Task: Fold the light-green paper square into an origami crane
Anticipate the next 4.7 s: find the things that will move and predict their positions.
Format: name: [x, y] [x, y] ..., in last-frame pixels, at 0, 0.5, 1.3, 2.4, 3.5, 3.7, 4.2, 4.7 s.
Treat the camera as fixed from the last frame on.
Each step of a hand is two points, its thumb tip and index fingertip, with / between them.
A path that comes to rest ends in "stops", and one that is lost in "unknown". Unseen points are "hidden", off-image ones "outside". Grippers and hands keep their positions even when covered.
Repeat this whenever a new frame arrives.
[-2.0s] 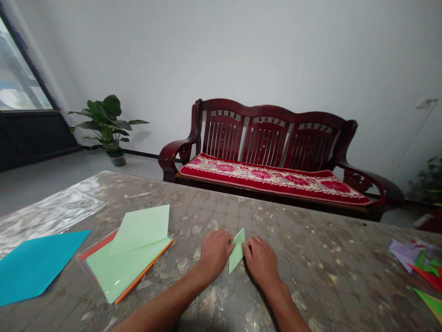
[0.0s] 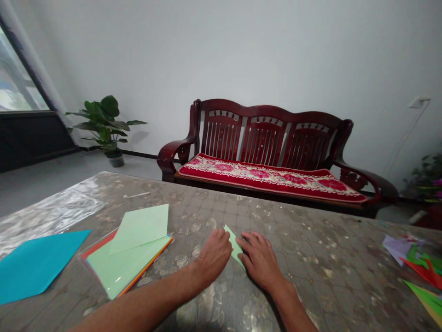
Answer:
left hand: [230, 249]/[228, 247] [231, 251]/[234, 235] [230, 253]/[237, 240] [231, 254]/[238, 247] [231, 256]/[238, 251] [232, 256]/[239, 251] [216, 281]/[226, 259] [229, 281]/[234, 256]
right hand: [242, 255]/[235, 240] [251, 248]/[246, 237] [249, 246]/[246, 238] [249, 244]/[245, 239] [265, 246]/[252, 237] [258, 246]/[245, 235] [248, 251]/[236, 243] [246, 253]/[235, 244]

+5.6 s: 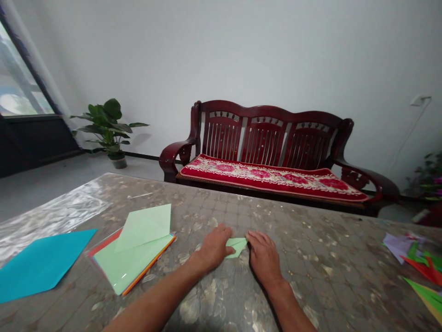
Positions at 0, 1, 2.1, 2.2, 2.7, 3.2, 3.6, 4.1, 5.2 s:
light-green folded origami paper: [236, 246] [237, 242] [236, 233] [236, 233] [236, 233] [239, 233] stops
right hand: [256, 245]/[245, 235] [247, 236]/[249, 226] [246, 240]/[246, 235] [246, 241]/[245, 238] [245, 243]/[241, 244] [247, 240]/[244, 243] stops

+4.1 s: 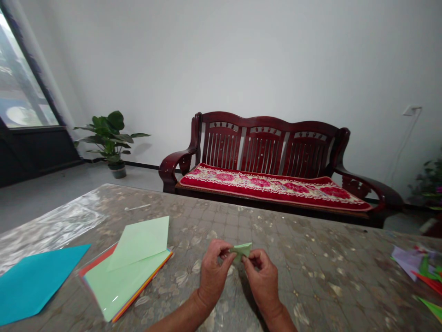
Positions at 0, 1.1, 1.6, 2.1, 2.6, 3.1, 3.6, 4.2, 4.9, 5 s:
light-green folded origami paper: [241, 250] [241, 249] [240, 248] [238, 247] [233, 242] [234, 243] [243, 243] [250, 242] [253, 242] [256, 240]
left hand: [232, 252]/[231, 251] [235, 251]/[235, 254] [231, 254]/[233, 258] [234, 256]/[234, 255] [234, 245]/[230, 245] [234, 245]/[232, 244] [232, 254]/[241, 246] [242, 263]/[252, 256] [234, 255]/[236, 251] [237, 259]/[238, 262]
right hand: [245, 257]/[247, 263] [247, 257]/[246, 261] [248, 260]/[241, 258] [246, 261]/[239, 255] [248, 262]/[237, 255] [247, 264]/[235, 255] [241, 257]/[247, 244] [255, 249]/[256, 244] [256, 247]/[257, 245] [257, 246]/[257, 245]

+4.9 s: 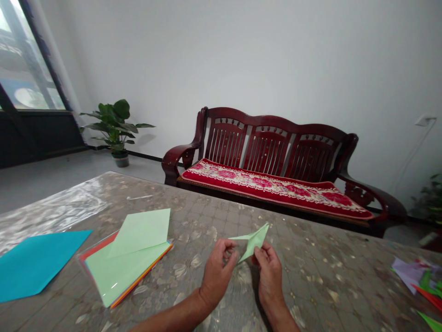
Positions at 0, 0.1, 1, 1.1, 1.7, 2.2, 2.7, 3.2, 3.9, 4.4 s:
light-green folded origami paper: [254, 242] [257, 240] [234, 239] [238, 241] [237, 242] stops
left hand: [234, 253]/[236, 249] [237, 257]/[238, 260] [232, 245]/[231, 242] [233, 249]/[232, 248] [239, 251]/[235, 240] [240, 253]/[237, 243] stops
right hand: [257, 247]/[257, 244] [258, 246]/[257, 244] [248, 253]/[256, 243] [245, 255]/[249, 249] [246, 255]/[244, 254] [244, 255]/[241, 251] [247, 255]/[242, 253] [243, 256]/[242, 250] [242, 255]/[241, 248] [244, 255]/[239, 249]

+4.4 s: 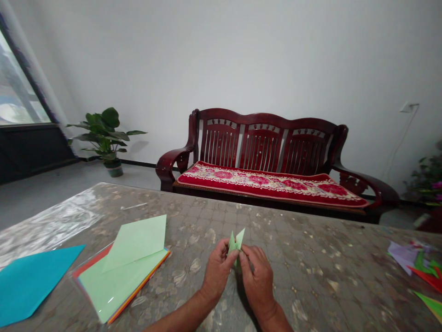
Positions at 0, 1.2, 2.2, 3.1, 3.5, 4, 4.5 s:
light-green folded origami paper: [235, 244] [235, 254] [234, 257] [234, 258] [242, 245] [241, 244] [239, 247]
left hand: [238, 251]/[237, 245] [236, 244]/[239, 244] [238, 248]/[237, 246] [236, 248]/[230, 249] [243, 258]/[234, 242] [237, 248]/[237, 252] [233, 246]/[233, 251]
right hand: [242, 254]/[237, 249] [241, 258]/[237, 242] [241, 259]/[236, 244] [237, 252]/[238, 252] [249, 246]/[247, 249] [246, 248]/[245, 250] [244, 252]/[247, 259]

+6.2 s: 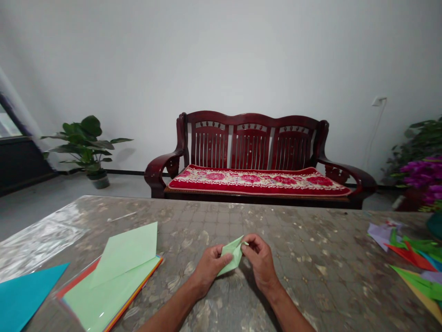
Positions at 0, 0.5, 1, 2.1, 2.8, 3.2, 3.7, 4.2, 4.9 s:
light-green folded origami paper: [231, 255] [231, 257] [232, 255] [233, 253] [235, 260] [227, 244] [228, 250] [233, 249] [234, 249]
left hand: [235, 256]/[232, 261] [233, 258]/[234, 264] [232, 256]/[235, 262] [232, 255]/[228, 264] [233, 253]/[233, 264] [227, 246]/[223, 247] [217, 238]/[221, 232] [222, 245]/[228, 246] [224, 245]/[224, 249]
right hand: [243, 246]/[244, 247] [244, 247]/[245, 248] [246, 245]/[246, 244] [244, 249]/[241, 233] [245, 240]/[242, 244] [231, 250]/[236, 247] [237, 250]/[235, 254] [241, 246]/[241, 251] [242, 244]/[244, 251]

